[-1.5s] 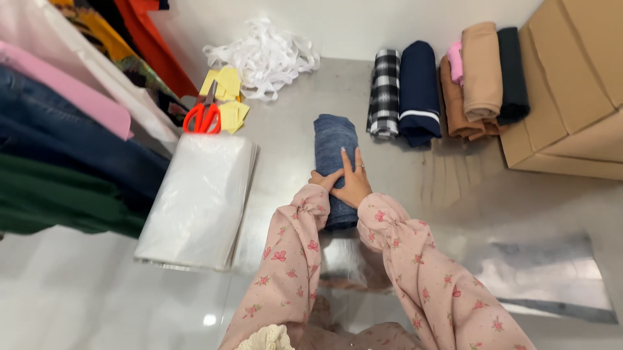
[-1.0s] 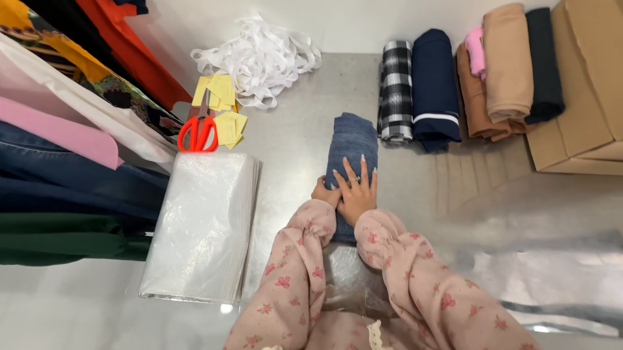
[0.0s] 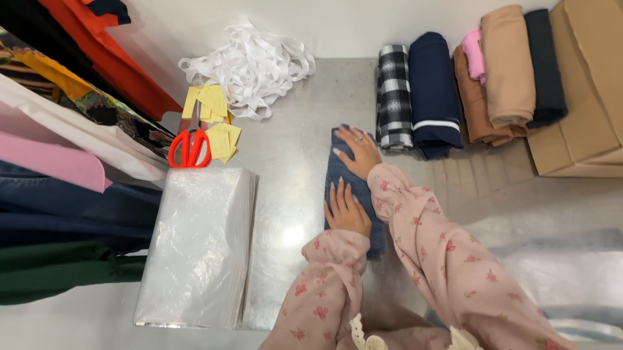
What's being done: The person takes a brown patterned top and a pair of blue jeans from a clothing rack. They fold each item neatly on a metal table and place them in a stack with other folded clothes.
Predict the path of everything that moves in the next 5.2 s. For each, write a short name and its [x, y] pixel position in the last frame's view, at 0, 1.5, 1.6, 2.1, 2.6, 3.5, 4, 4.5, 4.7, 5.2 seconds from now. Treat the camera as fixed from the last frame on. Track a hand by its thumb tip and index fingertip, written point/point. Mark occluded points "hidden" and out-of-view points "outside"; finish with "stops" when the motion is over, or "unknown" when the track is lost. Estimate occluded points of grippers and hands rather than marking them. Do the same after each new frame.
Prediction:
rolled light blue jeans: [352, 191] [364, 87] [367, 85] [368, 91] [368, 97] stops
left hand: [353, 200]/[350, 185] [383, 97]/[376, 83] [392, 103]/[389, 86] [390, 122]/[390, 111] [371, 201]/[378, 190] outside outside outside outside outside/[16, 349]
right hand: [337, 153]/[334, 134] [386, 119]/[385, 100] [397, 123]/[402, 107] [432, 137]/[433, 128] [546, 228]/[539, 216] outside outside outside outside [56, 320]/[81, 337]

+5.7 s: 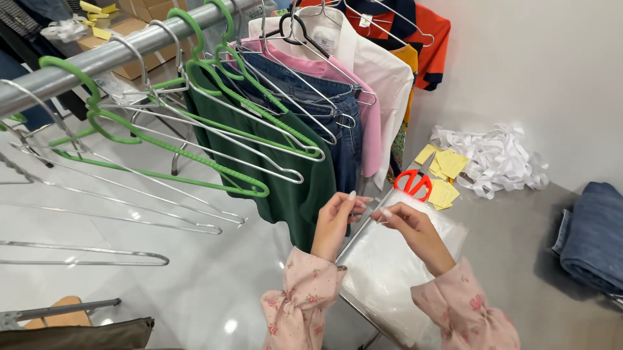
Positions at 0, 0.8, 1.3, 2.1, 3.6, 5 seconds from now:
bunch of green and silver hangers: [170, 151] [170, 151] [170, 151] [199, 145] [150, 179] [42, 265]
silver wire hanger: [282, 97] [282, 97] [278, 92] [288, 87] [235, 191] outside
left hand: [355, 196]/[361, 206] [346, 177]/[351, 182] [339, 176]/[342, 177] [309, 166]/[314, 159] [197, 228]/[199, 225] [91, 333]/[101, 316]
right hand: [383, 212]/[377, 218] [359, 176]/[354, 179] [328, 129]/[319, 131] [345, 123]/[338, 136] [359, 234]/[349, 249] [129, 316]/[139, 329]

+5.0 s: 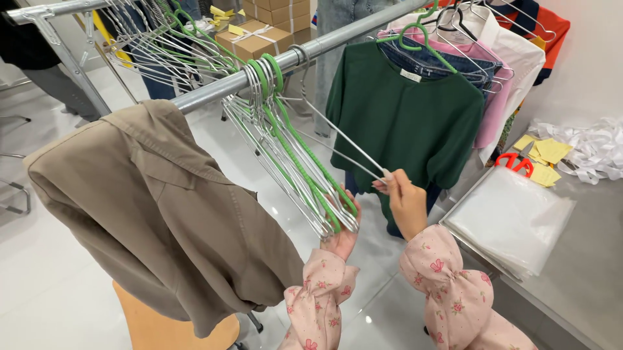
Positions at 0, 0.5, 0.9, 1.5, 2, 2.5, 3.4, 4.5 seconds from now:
dark blue jeans: [419, 199] [419, 199] [419, 199] [419, 199] [419, 199] [419, 199] [417, 136] [409, 133]
silver wire hanger: [321, 136] [305, 148] [301, 145] hidden hidden hidden hidden hidden
left hand: [329, 199]/[333, 191] [322, 201]/[333, 197] [333, 200]/[340, 201] [431, 180]/[439, 180] [470, 169]/[478, 170] [488, 116]/[497, 116] [454, 108]/[458, 118] [457, 123]/[435, 123]
right hand: [388, 173]/[384, 188] [361, 195]/[364, 206] [366, 202]/[358, 203] [520, 182]/[508, 182] [552, 174]/[541, 175] [520, 103]/[509, 101] [492, 92]/[476, 97] [468, 109]/[477, 111]

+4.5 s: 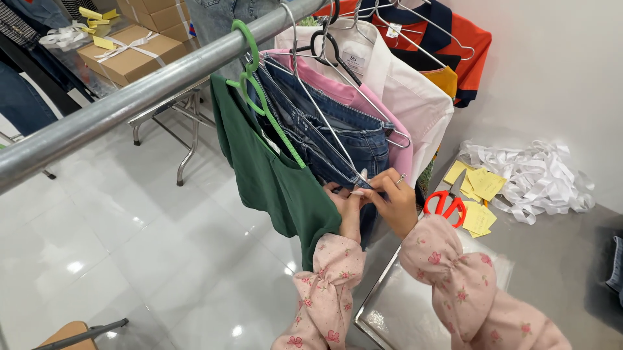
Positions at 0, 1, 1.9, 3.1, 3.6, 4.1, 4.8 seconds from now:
dark blue jeans: [326, 170] [344, 245] outside outside outside outside outside
left hand: [360, 184]/[335, 184] [338, 206]/[345, 215] [239, 335]/[230, 330] outside outside outside outside
right hand: [359, 187]/[371, 189] [353, 182]/[366, 202] [458, 347]/outside outside outside outside outside

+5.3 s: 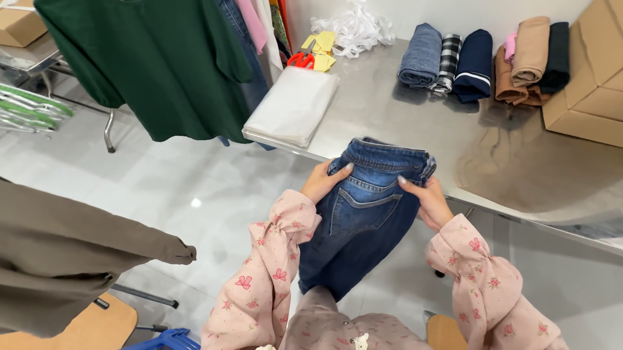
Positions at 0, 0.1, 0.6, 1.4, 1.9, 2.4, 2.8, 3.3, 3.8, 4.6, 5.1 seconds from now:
dark blue jeans: [362, 214] [364, 207] [391, 131] [406, 127] [406, 139] [404, 133] [395, 152] [411, 137] [407, 137] [406, 142] [409, 142]
left hand: [356, 167]/[352, 167] [364, 177]/[361, 157] [397, 108]/[391, 110] [408, 93]/[409, 87] [414, 74]/[409, 93] [401, 118]/[405, 103] [391, 126]/[407, 110] [409, 132]/[414, 108] [403, 107]/[406, 99] [395, 132]/[401, 117] [389, 151]/[407, 124]
right hand: [396, 177]/[400, 168] [401, 169]/[404, 162] [422, 103]/[425, 111] [435, 88]/[443, 79] [434, 108]/[435, 102] [426, 107]/[424, 104] [437, 96]/[430, 87] [415, 133]/[415, 109] [418, 132]/[415, 107] [410, 145]/[416, 114] [417, 148]/[417, 129]

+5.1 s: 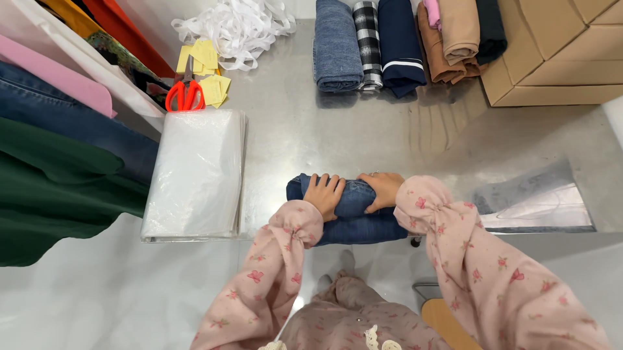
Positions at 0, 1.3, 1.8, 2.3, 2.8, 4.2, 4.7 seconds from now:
dark blue jeans: [352, 204] [348, 175] [349, 180] [353, 194] [348, 193] [351, 183] [350, 188]
left hand: [331, 217]/[344, 181] [329, 153]/[331, 140] [329, 158]/[328, 146] [334, 179]/[340, 167] [323, 184]/[333, 150] [332, 199]/[330, 194] [332, 206]/[329, 199]
right hand: [366, 215]/[358, 181] [360, 178]/[355, 136] [365, 177]/[357, 142] [368, 189]/[361, 154] [367, 187]/[364, 157] [339, 187]/[331, 152] [334, 186]/[327, 164]

